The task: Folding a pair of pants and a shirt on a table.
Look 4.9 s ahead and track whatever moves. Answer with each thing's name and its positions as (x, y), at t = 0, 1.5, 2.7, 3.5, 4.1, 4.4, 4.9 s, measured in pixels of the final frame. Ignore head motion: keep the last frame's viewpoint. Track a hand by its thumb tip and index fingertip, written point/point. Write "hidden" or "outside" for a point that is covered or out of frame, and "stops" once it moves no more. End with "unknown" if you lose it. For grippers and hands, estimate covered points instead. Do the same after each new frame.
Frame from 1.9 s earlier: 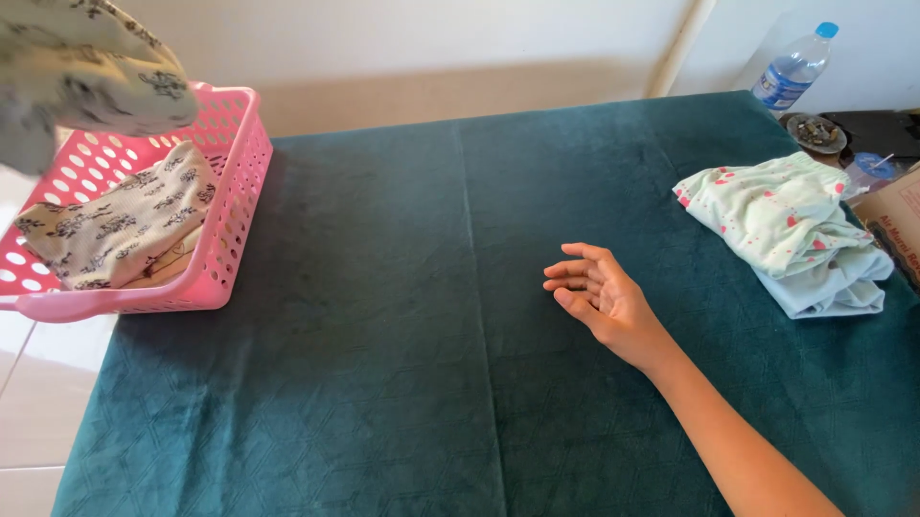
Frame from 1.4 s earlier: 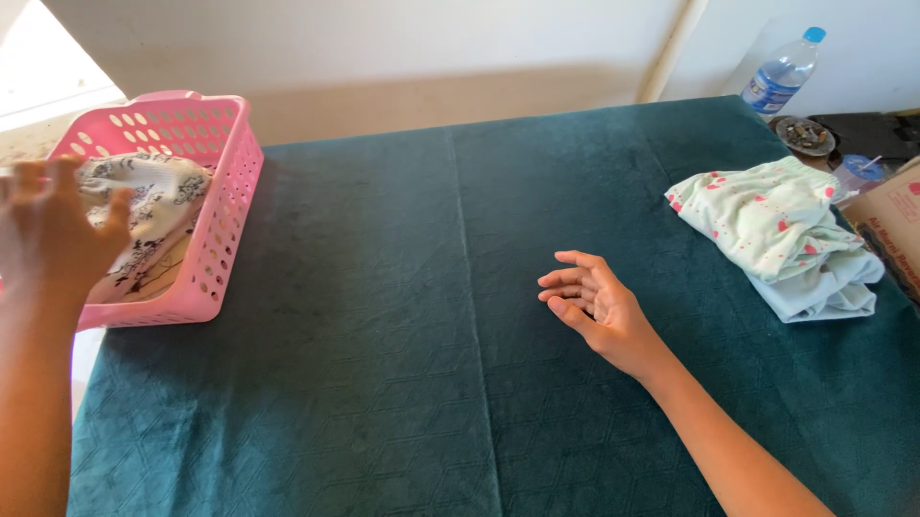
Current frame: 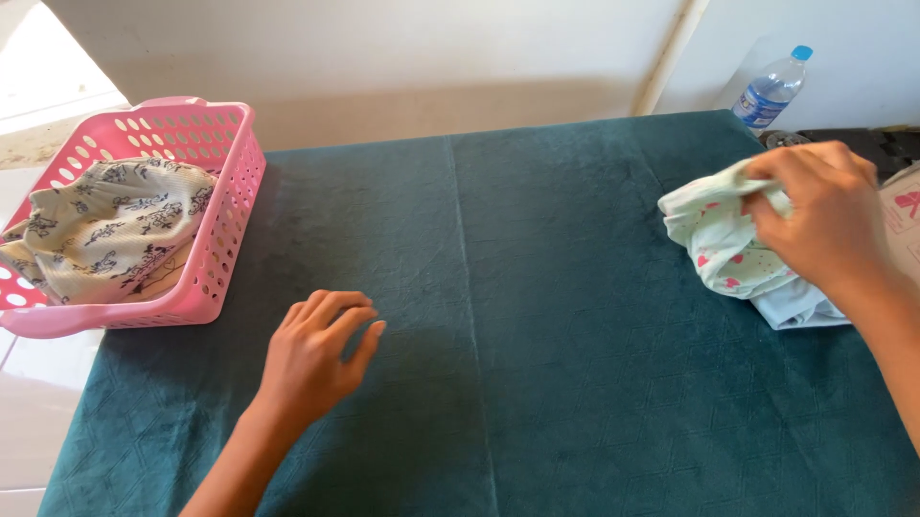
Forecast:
mint pants with pink hearts: (730, 230) (677, 275) (672, 273) (642, 274) (823, 288) (767, 108) (837, 78)
left hand: (380, 329)/(372, 320) (536, 332)/(540, 307) (551, 308)/(557, 289) (553, 206)/(527, 151) (756, 128)/(743, 14) (714, 98)/(698, 0) (692, 38)/outside
right hand: (750, 195)/(766, 183) (665, 375)/(660, 324) (623, 364)/(627, 335) (649, 367)/(658, 336) (667, 283)/(667, 283) (760, 227)/(770, 210) (871, 163)/(887, 133)

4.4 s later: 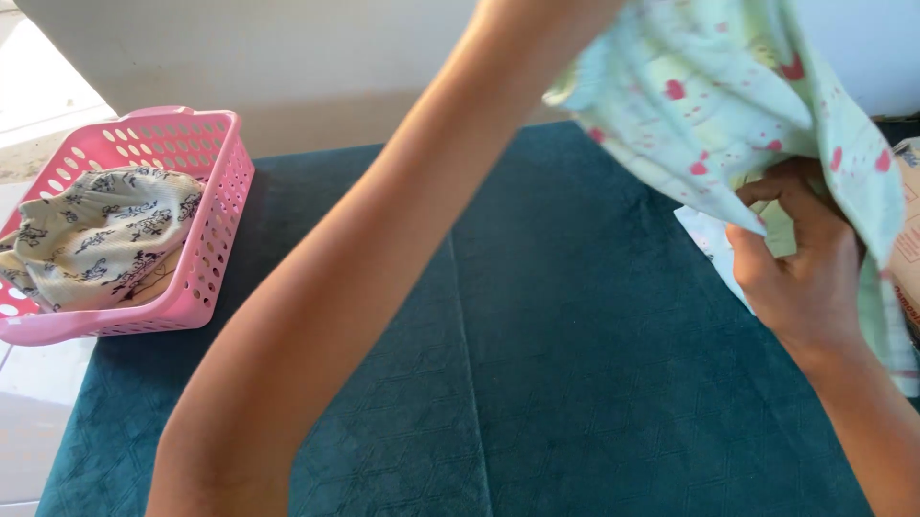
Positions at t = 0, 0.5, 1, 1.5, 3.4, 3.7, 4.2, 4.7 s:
mint pants with pink hearts: (733, 108) (802, 78) (698, 262) (684, 261) (692, 309) (446, 356) (459, 349) (424, 308)
left hand: (685, 98)/(668, 4) (662, 40)/outside (568, 225)/(543, 197) (587, 286)/(592, 190) (393, 200)/(430, 138) (311, 379)/(325, 372) (325, 310)/(327, 331) (246, 258)/(261, 265)
right hand: (734, 223)/(744, 207) (843, 160)/(858, 130) (735, 333)/(742, 291) (745, 309)/(773, 222) (727, 77)/(726, 37) (532, 187)/(534, 157) (560, 180)/(590, 164) (577, 131)/(593, 119)

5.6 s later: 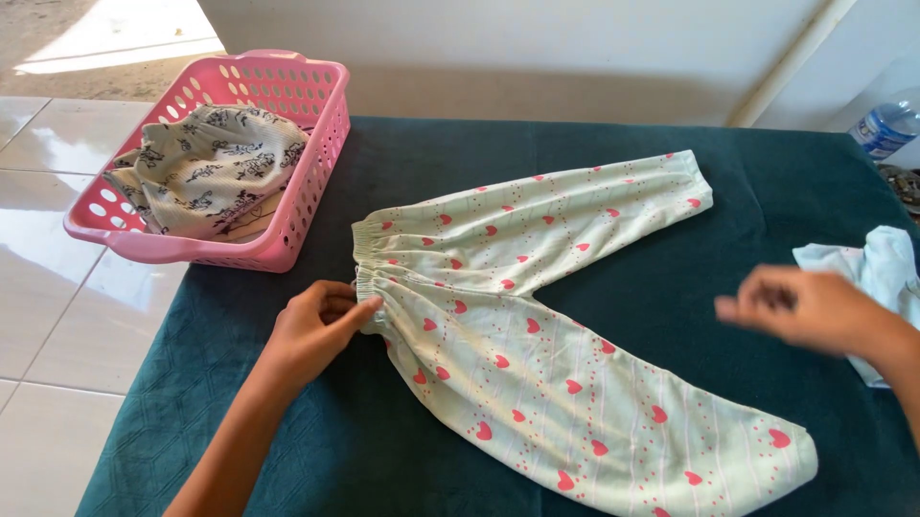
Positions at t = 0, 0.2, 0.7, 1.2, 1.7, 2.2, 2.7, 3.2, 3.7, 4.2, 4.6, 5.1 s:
mint pants with pink hearts: (503, 302) (503, 306) (522, 307) (519, 319) (519, 313) (523, 297) stops
left hand: (371, 296)/(349, 290) (368, 315)/(368, 318) (348, 313)/(352, 313) (389, 405)/(383, 373) (416, 447)/(422, 429) (474, 437)/(465, 422) (543, 420)/(546, 330) (499, 432)/(505, 315) (480, 424)/(454, 281) (478, 377)/(489, 325) (476, 431)/(484, 308) (471, 445)/(480, 305)
right hand: (726, 314)/(754, 310) (780, 454)/(787, 431) (806, 399)/(809, 390) outside/(760, 470) outside/(721, 507) (697, 510)/(704, 485) (587, 434)/(605, 361) (682, 453)/(717, 374) (709, 452)/(745, 378) (567, 398)/(550, 356) (576, 439)/(575, 348) (691, 461)/(719, 376)

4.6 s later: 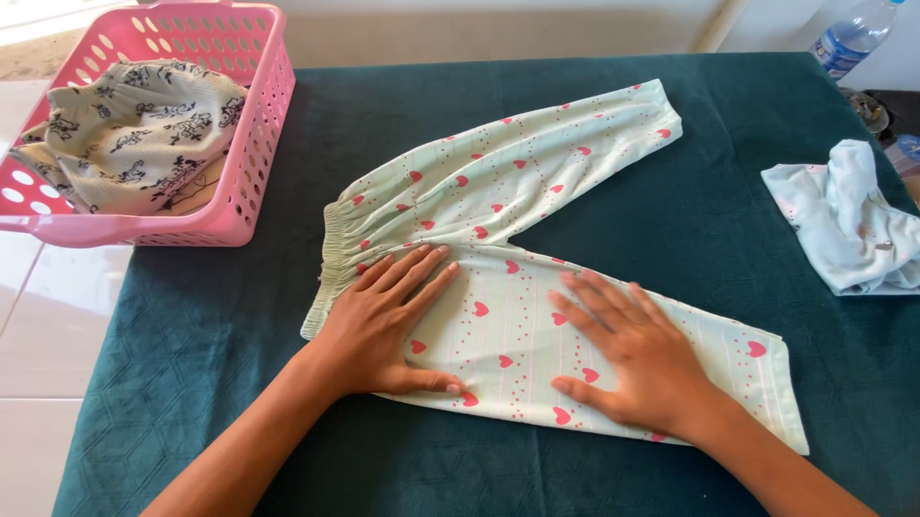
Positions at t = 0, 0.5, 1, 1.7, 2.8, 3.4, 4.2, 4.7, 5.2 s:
left hand: (454, 394)/(452, 267) (450, 409)/(447, 264) (440, 235)/(436, 215) (445, 187)/(437, 150) (462, 205)/(439, 155) (462, 198)/(439, 153) (475, 228)/(439, 153) (478, 252)/(437, 151) (479, 252)/(445, 152)
right hand: (555, 389)/(548, 299) (667, 396)/(690, 311) (710, 266)/(709, 255) (690, 117)/(689, 126) (673, 129)/(684, 124) (677, 134)/(696, 121) (604, 154)/(615, 123) (614, 173)/(629, 112) (539, 149)/(523, 115)

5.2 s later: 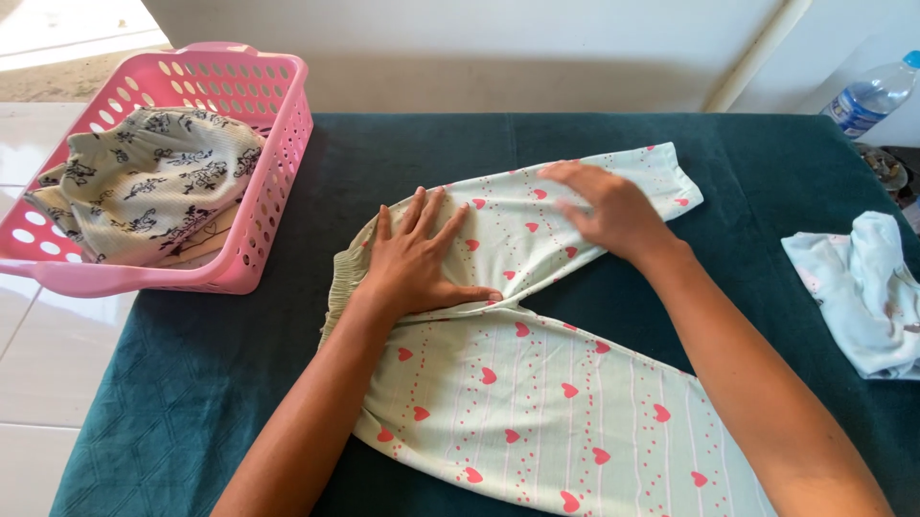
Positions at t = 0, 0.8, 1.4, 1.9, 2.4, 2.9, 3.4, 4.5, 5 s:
left hand: (495, 312)/(465, 206) (491, 313)/(462, 206) (438, 224)/(426, 226) (438, 230)/(425, 194) (464, 274)/(458, 259) (425, 193)/(411, 200) (416, 180)/(404, 192) (498, 279)/(463, 210) (498, 311)/(444, 207)
right hand: (560, 209)/(544, 175) (612, 202)/(608, 157) (495, 226)/(513, 226) (515, 233)/(505, 192) (632, 230)/(633, 206) (665, 148)/(675, 144) (650, 137)/(666, 144) (516, 223)/(501, 185) (632, 181)/(643, 145)

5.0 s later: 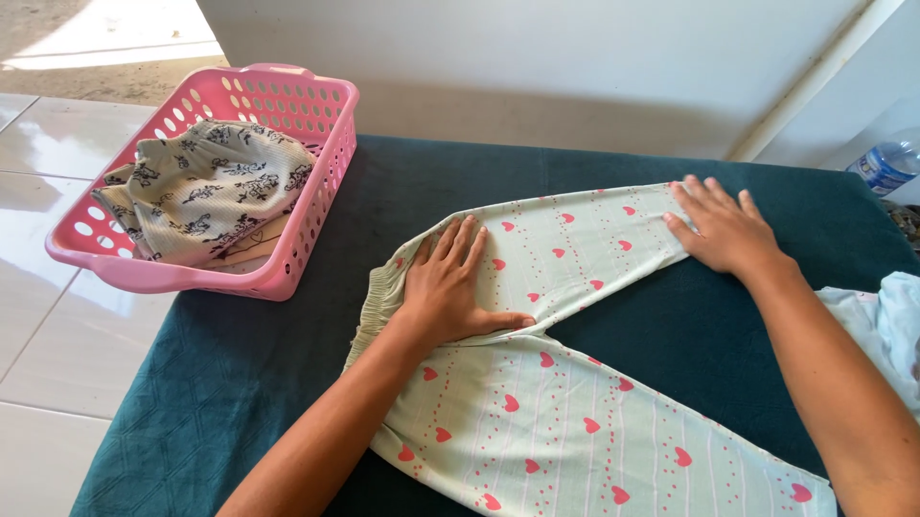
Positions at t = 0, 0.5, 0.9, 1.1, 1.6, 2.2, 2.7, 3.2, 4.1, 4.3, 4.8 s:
left hand: (526, 336)/(479, 231) (528, 334)/(478, 230) (525, 336)/(479, 232) (527, 337)/(480, 232) (527, 336)/(480, 231) (528, 336)/(479, 230) (507, 293)/(474, 235) (479, 292)/(442, 236) (475, 294)/(452, 255) (484, 314)/(474, 279) (400, 509)/(400, 458)
right hand: (662, 220)/(673, 186) (525, 252)/(516, 210) (689, 217)/(695, 184) (686, 214)/(698, 182) (701, 232)/(719, 233) (640, 281)/(633, 234) (634, 238)/(640, 211) (537, 272)/(537, 224) outside/(618, 480) outside/(688, 507) outside

